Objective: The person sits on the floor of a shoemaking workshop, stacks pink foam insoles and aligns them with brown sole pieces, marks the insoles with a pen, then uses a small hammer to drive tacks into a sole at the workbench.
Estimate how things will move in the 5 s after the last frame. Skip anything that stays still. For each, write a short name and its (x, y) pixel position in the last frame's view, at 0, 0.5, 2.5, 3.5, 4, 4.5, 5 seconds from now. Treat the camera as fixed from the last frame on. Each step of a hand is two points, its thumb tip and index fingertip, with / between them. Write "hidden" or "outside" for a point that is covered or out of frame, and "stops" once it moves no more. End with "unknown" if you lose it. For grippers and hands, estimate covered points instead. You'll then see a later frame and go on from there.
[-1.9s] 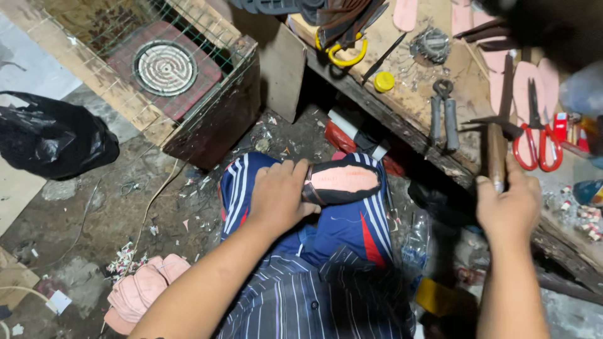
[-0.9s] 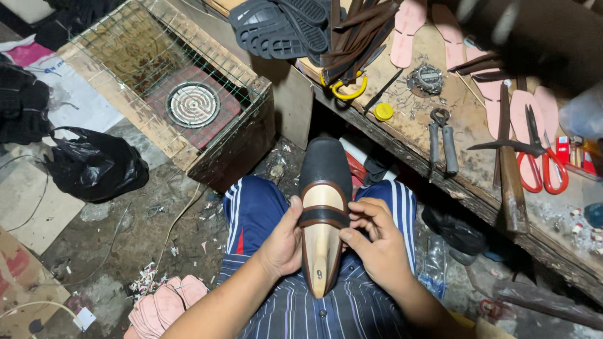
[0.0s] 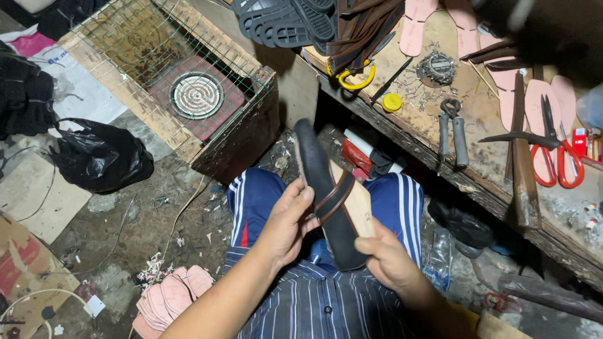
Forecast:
black shoe with brown strap on a wooden last: (332, 198) (293, 184) hidden hidden hidden hidden hidden
bare wooden shoe last: hidden hidden hidden hidden hidden outside (305, 151)
left hand: (311, 192)/(320, 181) (249, 181)/(259, 175) (216, 159)/(207, 144) (231, 171)/(224, 163) (230, 172)/(224, 163) (231, 163)/(226, 156) (214, 190)/(205, 170)
right hand: (363, 241)/(351, 212) (331, 225)/(319, 204) outside (280, 117)/(286, 123) unknown

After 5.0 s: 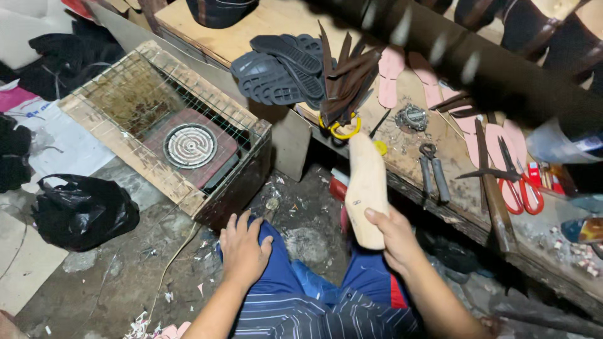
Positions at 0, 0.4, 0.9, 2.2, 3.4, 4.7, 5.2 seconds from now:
bare wooden shoe last: (367, 190) (371, 124) (386, 65) hidden hidden outside outside
large stack of pink insoles: (171, 332) (171, 332) (171, 332) (171, 332) outside (380, 288) (403, 275)
left hand: (269, 239)/(258, 218) (260, 229)/(256, 213) (269, 215)/(265, 205) outside outside outside/(392, 313) outside/(475, 295)
right hand: (369, 214)/(362, 203) (374, 138)/(380, 112) (371, 84)/(386, 61) (240, 280)/(225, 245) (304, 249)/(304, 226) (550, 306)/(506, 274) outside/(534, 294)

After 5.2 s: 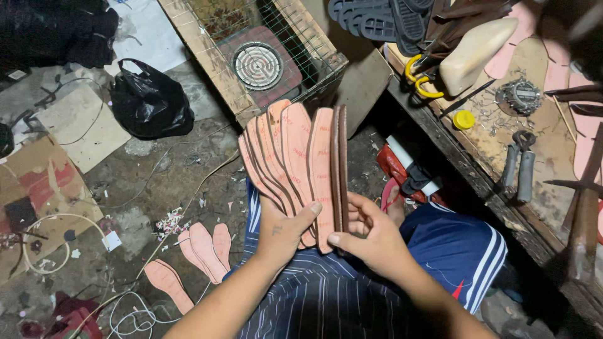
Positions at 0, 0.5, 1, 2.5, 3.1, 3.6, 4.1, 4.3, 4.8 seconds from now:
large stack of pink insoles: (285, 169) (297, 177) (301, 186) (406, 203) (397, 200) (418, 197) (445, 205) (438, 212) (413, 198)
bunch of brown-backed pink insoles: (339, 174) (341, 181) (332, 180) outside outside stops
bunch of brown-backed pink insoles: hidden hidden hidden hidden hidden (468, 210) (474, 213) (461, 218) (466, 235)
left hand: (315, 205)/(291, 171) (316, 205)/(299, 171) (328, 221)/(314, 180) (363, 235)/(384, 210) (367, 241)/(378, 220) (400, 250)/(409, 220) (429, 272)/(438, 222) (428, 271)/(435, 222) (397, 239)/(410, 213)
right hand: (336, 239)/(341, 198) (340, 232)/(343, 194) (338, 241)/(348, 192) outside outside (446, 251)/(452, 229) (429, 248)/(443, 211) (425, 253)/(436, 214) (448, 246)/(433, 217)

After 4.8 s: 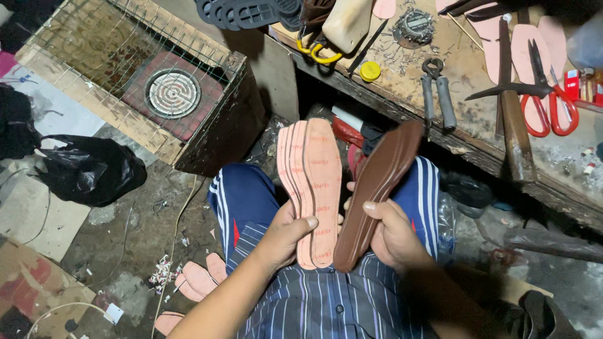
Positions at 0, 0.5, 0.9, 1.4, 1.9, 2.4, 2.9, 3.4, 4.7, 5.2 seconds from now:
large stack of pink insoles: (311, 188) (330, 189) (325, 188) (305, 176) (293, 166) (292, 166) (305, 172) (215, 193) (205, 183) (207, 185)
small stack of pink insoles: (201, 279) (201, 279) (201, 279) (201, 279) (201, 279) (201, 279) (201, 279) (201, 279) (169, 324) (146, 310)
bunch of brown-backed pink insoles: (377, 193) (380, 179) (367, 186) (461, 179) outside outside hidden hidden hidden hidden
left hand: (317, 222)/(329, 194) (330, 222)/(340, 199) (329, 222)/(338, 198) (307, 199)/(314, 177) (287, 177)/(297, 170) (286, 174)/(293, 173) (305, 186)/(314, 170) (197, 242)/(185, 220) (187, 313)/(172, 337) (159, 316)/(142, 331)
right hand: (365, 208)/(353, 187) (350, 203)/(356, 180) (351, 204)/(355, 180) (437, 219)/(451, 192) outside outside outside (235, 211)/(225, 197) (223, 209)/(224, 190) (224, 210)/(226, 192)

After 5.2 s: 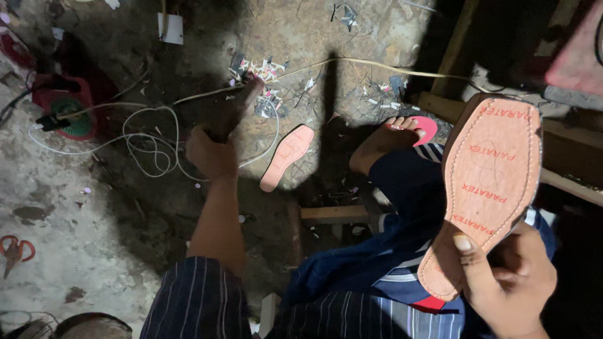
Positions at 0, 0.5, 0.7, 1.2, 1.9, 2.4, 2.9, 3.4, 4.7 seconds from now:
large stack of pink insoles: (482, 188) (477, 176) (474, 175) (479, 209) (503, 284) hidden hidden hidden (486, 274)
small stack of pink insoles: (236, 111) (306, 145) (309, 145) (331, 134) (496, 300) outside outside outside (474, 290)
left hand: (231, 122)/(205, 112) (304, 161)/(291, 137) (306, 165)/(290, 143) (320, 162)/(323, 117) (452, 312)/(468, 254) outside/(542, 325) outside/(595, 316) (515, 317)/(532, 285) (443, 264)/(450, 236)
right hand: (464, 240)/(486, 227) (457, 225)/(481, 209) (457, 225)/(480, 209) (482, 247)/(488, 218) (462, 309)/(549, 294) outside/(581, 321) outside/(554, 318) outside/(510, 302) (458, 312)/(508, 272)

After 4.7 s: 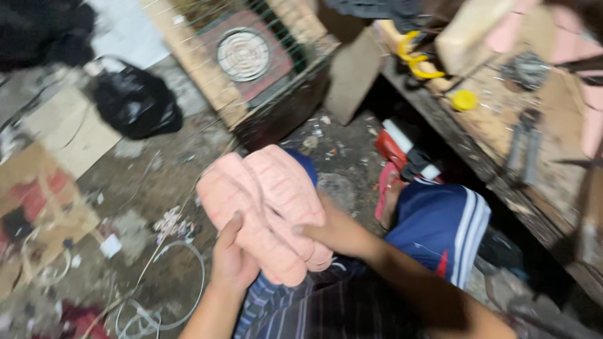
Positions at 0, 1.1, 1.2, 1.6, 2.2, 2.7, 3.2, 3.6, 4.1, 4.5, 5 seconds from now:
wooden-handled hammer: (592, 202) (592, 202) (592, 202) (592, 202) outside hidden hidden hidden outside stops
large stack of pink insoles: (287, 198) (254, 185) (254, 181) (250, 168) (254, 165) (254, 168) (258, 170) (244, 180) (297, 197) (398, 205) (377, 208)
small stack of pink insoles: (247, 212) (559, 212) (591, 203) outside stops
thin flat pink insole piece: hidden (567, 15) (567, 15) (567, 15) (567, 15) (567, 15) (567, 15) (594, 4) outside outside (386, 212)
left hand: (238, 216)/(256, 200) (260, 218)/(276, 195) (258, 208)/(274, 189) (260, 183)/(276, 175) (267, 182)/(280, 173) (266, 186)/(276, 174) (261, 191)/(270, 178) (257, 197)/(265, 180) (268, 198)/(271, 168) (366, 195)/(348, 160) (369, 214)/(364, 157)
right hand: (293, 230)/(310, 184) (512, 252)/(537, 229) (535, 236)/(549, 213) outside outside outside outside (598, 43)/outside outside outside (438, 271)/(457, 229)

